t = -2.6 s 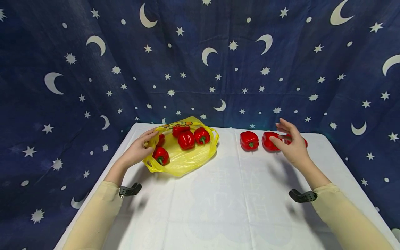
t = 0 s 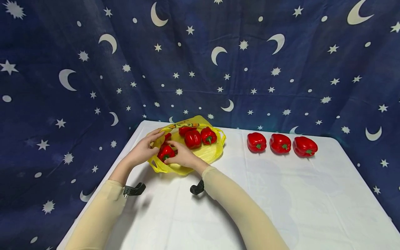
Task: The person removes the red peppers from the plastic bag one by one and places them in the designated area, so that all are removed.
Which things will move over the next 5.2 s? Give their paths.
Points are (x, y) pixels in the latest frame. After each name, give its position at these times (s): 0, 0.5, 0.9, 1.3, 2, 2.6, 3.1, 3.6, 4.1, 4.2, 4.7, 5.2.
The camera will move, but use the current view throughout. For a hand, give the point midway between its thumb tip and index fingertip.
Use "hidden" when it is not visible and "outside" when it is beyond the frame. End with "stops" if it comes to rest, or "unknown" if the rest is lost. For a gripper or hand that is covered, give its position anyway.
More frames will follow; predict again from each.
red bell pepper: (166, 153) (166, 154) (167, 154) (173, 155) (183, 158) (182, 158) (182, 158) (182, 158) (190, 155) (193, 154) (226, 149) (262, 144)
right hand: (165, 151) (167, 151) (168, 152) (174, 153) (183, 157) (181, 159) (180, 159) (180, 159) (188, 155) (192, 155) (227, 149) (266, 144)

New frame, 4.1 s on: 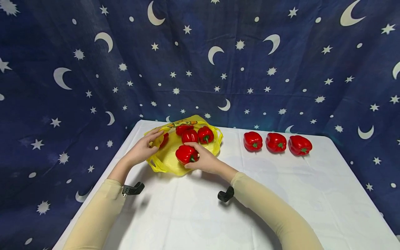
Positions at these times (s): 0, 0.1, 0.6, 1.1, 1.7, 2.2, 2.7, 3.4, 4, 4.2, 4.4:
red bell pepper: (187, 154) (190, 154) (224, 148) (259, 143) (305, 139) (333, 146) (328, 151) (326, 148) stops
right hand: (185, 155) (190, 154) (224, 148) (262, 143) (309, 137) (338, 146) (335, 150) (334, 148) (348, 142) (332, 132) (296, 131)

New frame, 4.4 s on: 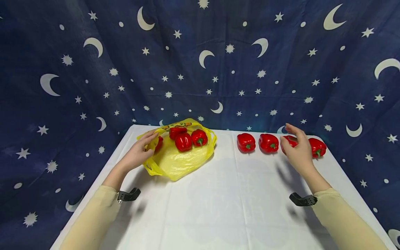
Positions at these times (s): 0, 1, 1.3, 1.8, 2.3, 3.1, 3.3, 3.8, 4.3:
red bell pepper: (183, 142) (183, 142) (182, 143) (180, 142) (177, 148) stops
right hand: (287, 131) (192, 143) (183, 143) (181, 142) (179, 148) stops

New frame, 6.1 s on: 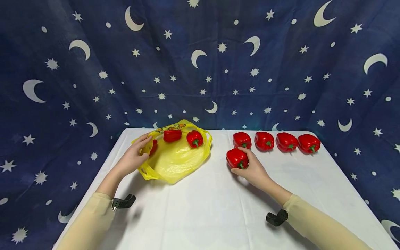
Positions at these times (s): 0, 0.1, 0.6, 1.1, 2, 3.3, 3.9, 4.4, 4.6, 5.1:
red bell pepper: (237, 159) (241, 159) (247, 162) stops
right hand: (237, 160) (241, 161) (248, 163) (248, 164) (247, 166) (249, 147) (213, 143) (196, 139) (194, 138) (192, 138)

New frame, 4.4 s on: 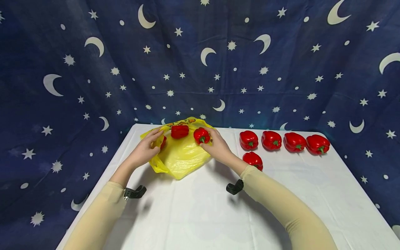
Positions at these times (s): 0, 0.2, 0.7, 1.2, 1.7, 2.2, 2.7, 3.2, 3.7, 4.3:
red bell pepper: (201, 136) (201, 136) (199, 135) (197, 136) (192, 145) (191, 150) stops
right hand: (203, 136) (201, 135) (199, 135) (197, 138) (192, 147) (190, 150) stops

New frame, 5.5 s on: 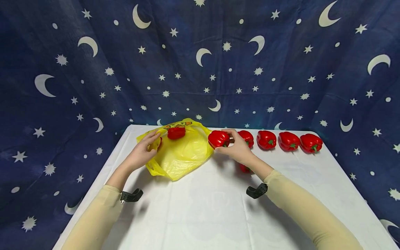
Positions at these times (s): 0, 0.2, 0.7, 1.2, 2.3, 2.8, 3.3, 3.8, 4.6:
red bell pepper: (219, 140) (227, 138) (253, 137) (269, 146) (276, 162) stops
left hand: (159, 142) (159, 142) (159, 142) (159, 143) (160, 142) (160, 143) (160, 142) (156, 140) (153, 137)
right hand: (220, 140) (230, 139) (256, 138) (273, 146) (279, 161) (278, 162) (279, 162) (286, 143) (196, 153)

